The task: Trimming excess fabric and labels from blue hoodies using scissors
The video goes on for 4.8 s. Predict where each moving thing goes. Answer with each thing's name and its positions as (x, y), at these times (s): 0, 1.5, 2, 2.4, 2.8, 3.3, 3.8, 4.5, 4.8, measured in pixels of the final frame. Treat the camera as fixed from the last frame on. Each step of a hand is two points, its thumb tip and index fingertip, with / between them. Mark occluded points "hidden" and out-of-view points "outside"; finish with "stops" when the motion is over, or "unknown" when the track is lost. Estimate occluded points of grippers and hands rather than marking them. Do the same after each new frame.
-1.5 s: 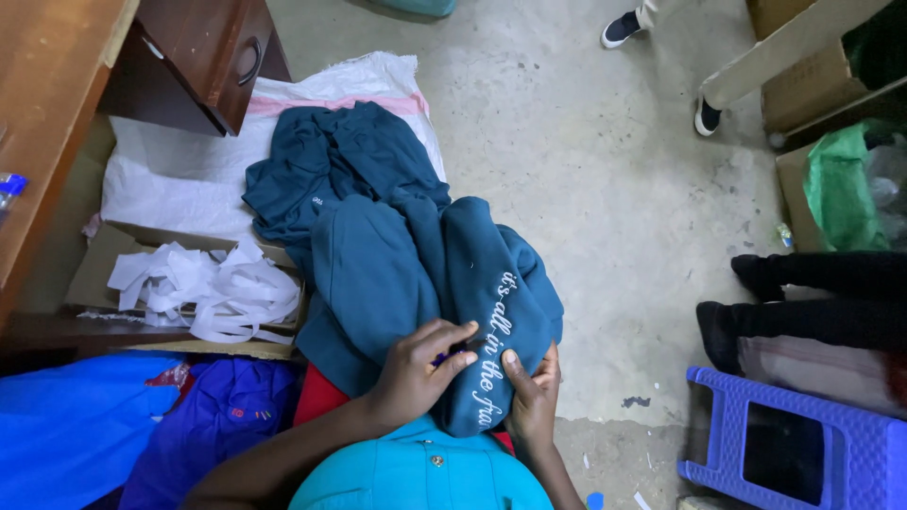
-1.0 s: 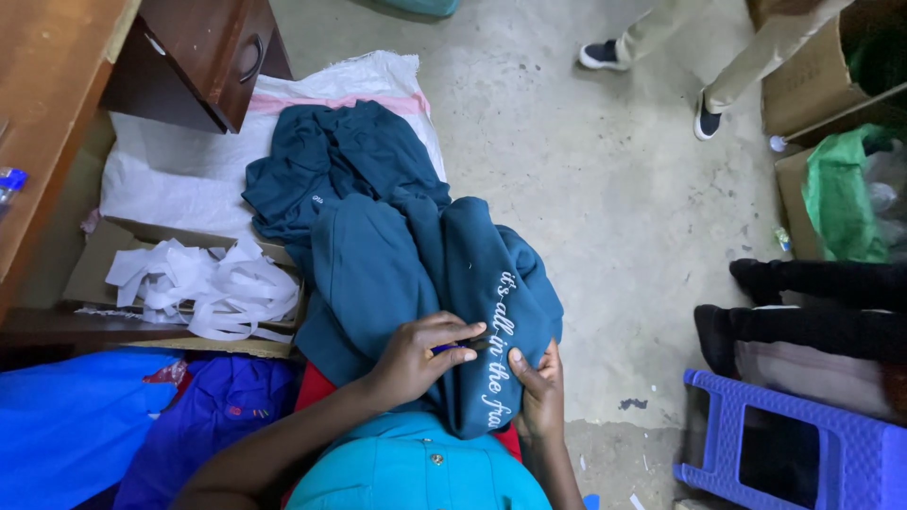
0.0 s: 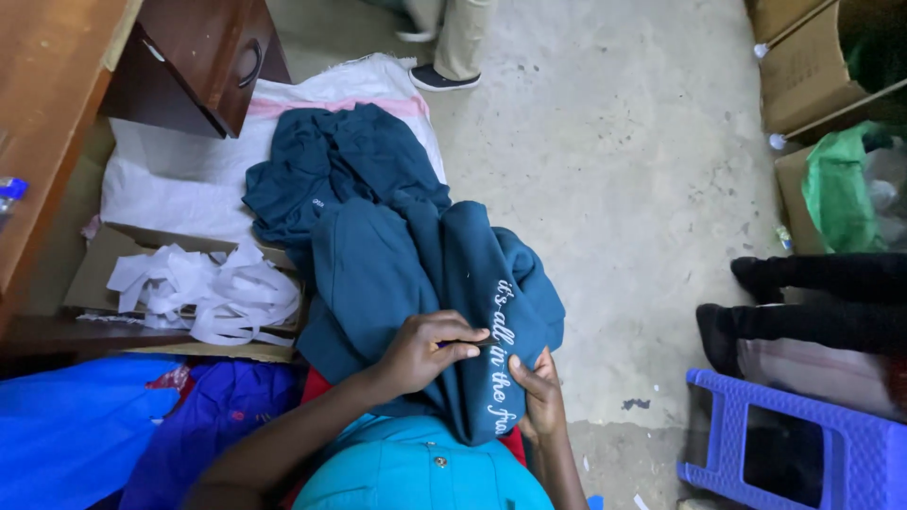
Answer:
teal hoodie with white lettering: (429, 305) (437, 299) (442, 296) (440, 294) (440, 291) (439, 304) (448, 286) (455, 277) (458, 276)
small purple thread snips: (462, 343) (469, 352) (463, 331) (467, 329) (467, 323) (499, 384) (485, 329) (506, 316) (511, 313)
left hand: (479, 349)/(488, 333) (493, 360)/(498, 339) (487, 339)/(489, 316) (489, 334)/(492, 319) (488, 330)/(488, 315) (516, 396)/(536, 367) (500, 343)/(517, 322) (506, 323)/(523, 304) (511, 316)/(523, 304)
right hand: (510, 360)/(514, 326) (512, 317)/(508, 312) (512, 323)/(508, 317) (511, 326)/(506, 317) (510, 326)/(504, 318) (545, 311)/(536, 311) (541, 296)/(532, 313) (537, 299)/(527, 316) (539, 298)/(524, 313)

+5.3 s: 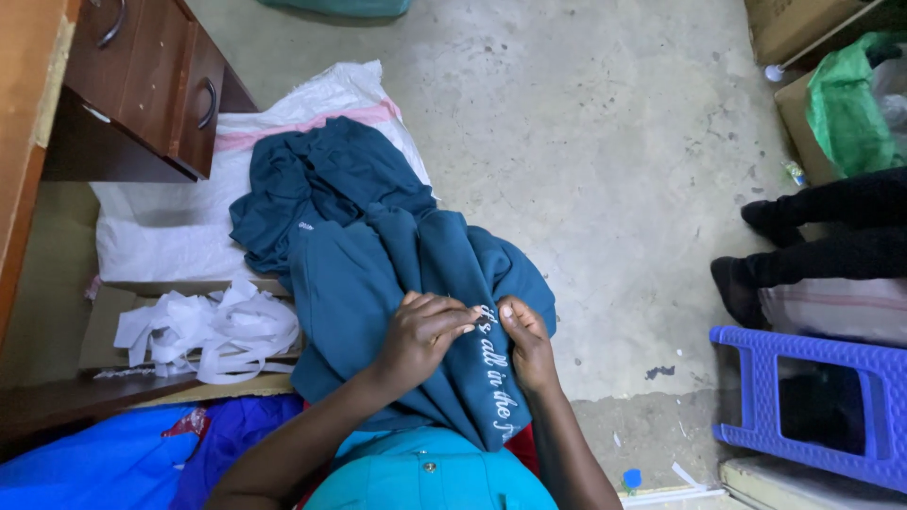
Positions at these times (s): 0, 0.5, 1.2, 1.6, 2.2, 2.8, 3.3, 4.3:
teal hoodie with white lettering: (421, 290) (422, 295) (423, 299) (422, 299) (424, 300) (418, 310) stops
left hand: (472, 326)/(480, 319) (473, 333)/(478, 320) (469, 334)/(478, 320) (472, 333)/(479, 323) (471, 330)/(479, 324) (484, 346)/(482, 319) stops

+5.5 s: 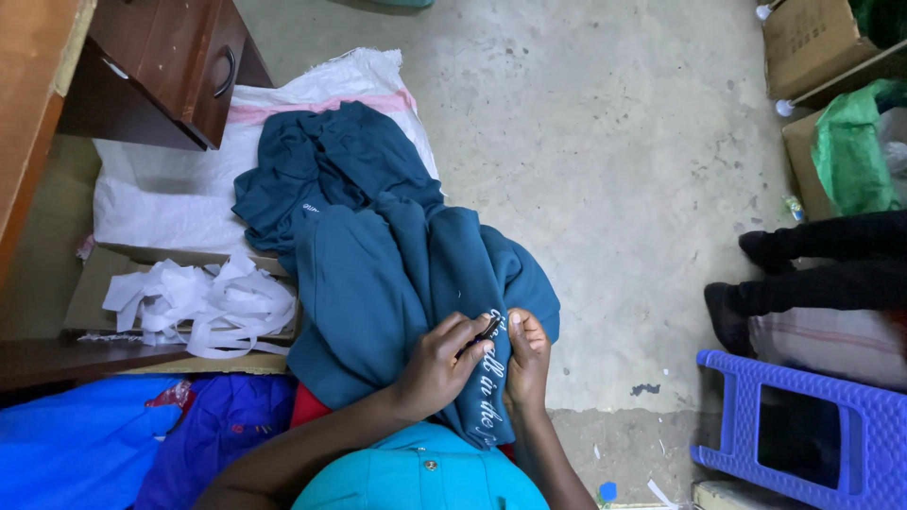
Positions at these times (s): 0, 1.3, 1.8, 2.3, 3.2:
teal hoodie with white lettering: (422, 306) (423, 323) (425, 298) (410, 284) (441, 334)
left hand: (491, 340)/(492, 323) (439, 253)/(453, 253) (364, 148)/(374, 156) (516, 397)/(507, 404) (438, 428)/(446, 416)
right hand: (516, 315)/(508, 318) (420, 401)/(411, 390) (494, 285)/(494, 268) (526, 302)/(519, 279) (604, 349)/(611, 353)

